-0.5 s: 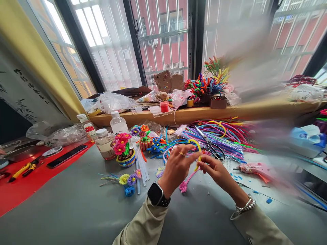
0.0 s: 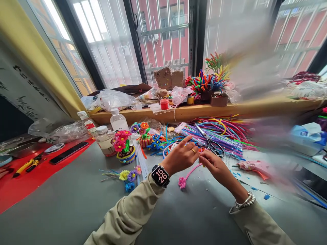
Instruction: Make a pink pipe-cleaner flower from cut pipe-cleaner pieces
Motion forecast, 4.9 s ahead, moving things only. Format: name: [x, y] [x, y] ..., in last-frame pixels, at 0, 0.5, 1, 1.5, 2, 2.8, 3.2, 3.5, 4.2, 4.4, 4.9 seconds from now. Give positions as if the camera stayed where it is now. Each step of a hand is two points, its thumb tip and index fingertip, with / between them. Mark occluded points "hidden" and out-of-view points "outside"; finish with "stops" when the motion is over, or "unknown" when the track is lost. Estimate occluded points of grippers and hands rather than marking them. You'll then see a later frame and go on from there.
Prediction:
yellow pipe cleaner: [195, 144] [193, 144] [193, 143] [199, 138] [206, 162] [187, 189] [202, 185] [208, 189] [204, 198] [204, 198] [209, 198]
left hand: [196, 153]/[196, 153] [180, 134]/[180, 136] [168, 132]/[170, 128] [171, 134]/[171, 133] [201, 160]/[203, 161] [203, 165]/[202, 166] [201, 161]/[204, 160] [201, 160]/[202, 158] [203, 162]/[202, 162] stops
right hand: [200, 157]/[200, 164] [204, 152]/[203, 159] [208, 149]/[206, 156] [207, 151]/[205, 156] [209, 165]/[209, 172] [206, 165]/[208, 173] [204, 161]/[203, 162] [203, 159]/[201, 160] stops

